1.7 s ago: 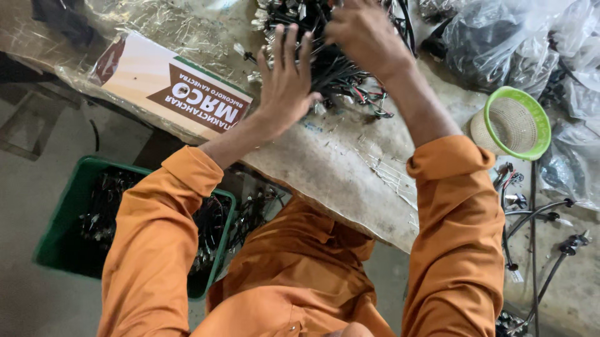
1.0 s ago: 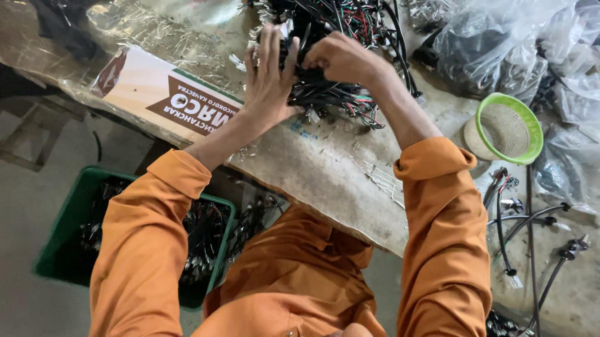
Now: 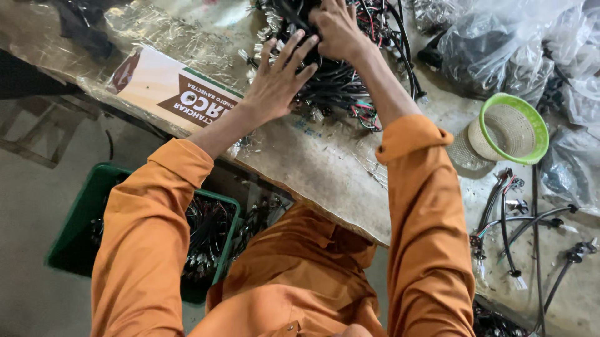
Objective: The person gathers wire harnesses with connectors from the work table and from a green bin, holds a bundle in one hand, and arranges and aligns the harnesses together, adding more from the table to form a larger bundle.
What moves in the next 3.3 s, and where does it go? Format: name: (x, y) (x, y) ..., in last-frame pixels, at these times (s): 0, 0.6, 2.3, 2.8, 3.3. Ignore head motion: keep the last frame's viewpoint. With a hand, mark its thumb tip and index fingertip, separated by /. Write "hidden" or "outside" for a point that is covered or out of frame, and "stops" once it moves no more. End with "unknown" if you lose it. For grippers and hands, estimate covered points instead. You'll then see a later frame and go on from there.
left hand: (295, 105)/(313, 60) (293, 108)/(298, 49) (295, 105)/(306, 42) (295, 91)/(310, 47) (293, 94)/(300, 54)

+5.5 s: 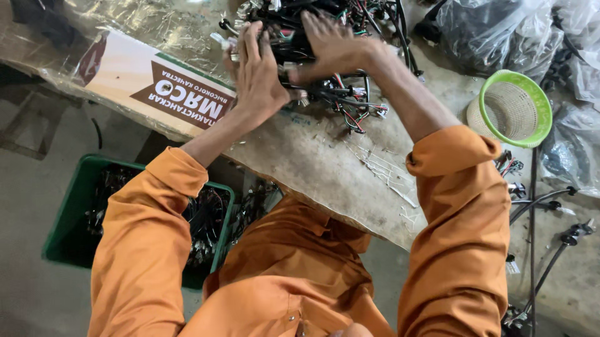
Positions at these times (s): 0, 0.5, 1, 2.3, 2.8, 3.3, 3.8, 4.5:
bundle of black wire harnesses: (307, 67) (305, 68) (342, 24) (552, 83) (375, 148) (360, 146) (371, 149) (365, 155)
left hand: (293, 95)/(263, 30) (265, 100)/(237, 39) (271, 90)/(265, 70) (323, 90)/(329, 60) (380, 176)/(404, 118) (277, 128)/(292, 75) (314, 115)/(322, 87) (304, 127)/(313, 104)
right hand: (300, 91)/(301, 4) (306, 86)/(304, 55) (343, 31)/outside outside (342, 142)/(350, 106) (363, 169)/(368, 112) (390, 137)/(394, 129) (501, 111)/(519, 112)

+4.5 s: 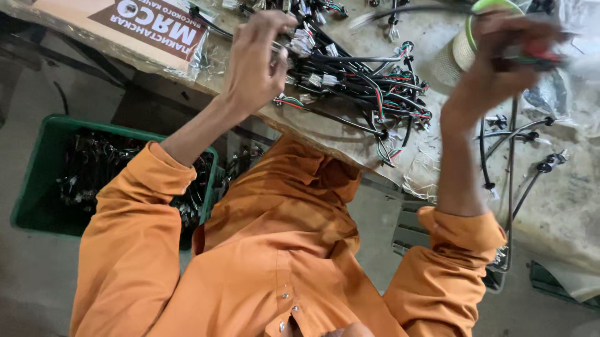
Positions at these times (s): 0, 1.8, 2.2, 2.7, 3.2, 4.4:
bundle of black wire harnesses: (352, 82) (331, 48) (389, 56) (416, 56) (500, 69) (488, 99)
left hand: (287, 55)/(296, 23) (350, 44)/(352, 30) (382, 89)/(385, 39) (373, 113)/(408, 53) unknown
right hand: (489, 23)/(506, 23) (412, 126)/(430, 112) (363, 62)/(394, 30) (368, 57)/(394, 37) (495, 53)/(507, 23) (535, 99)/(537, 69)

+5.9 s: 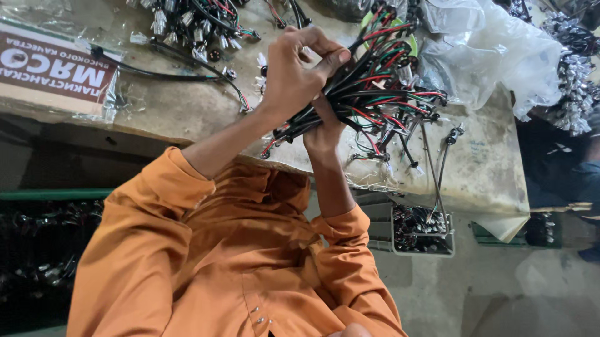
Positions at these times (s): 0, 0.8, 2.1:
bundle of black wire harnesses: (352, 94) (281, 53) (173, 211)
left hand: (342, 55)/(336, 53) (302, 73)/(301, 51) (189, 222)/(196, 206)
right hand: (316, 94)/(321, 81) (274, 103)/(286, 66) (215, 193)/(224, 182)

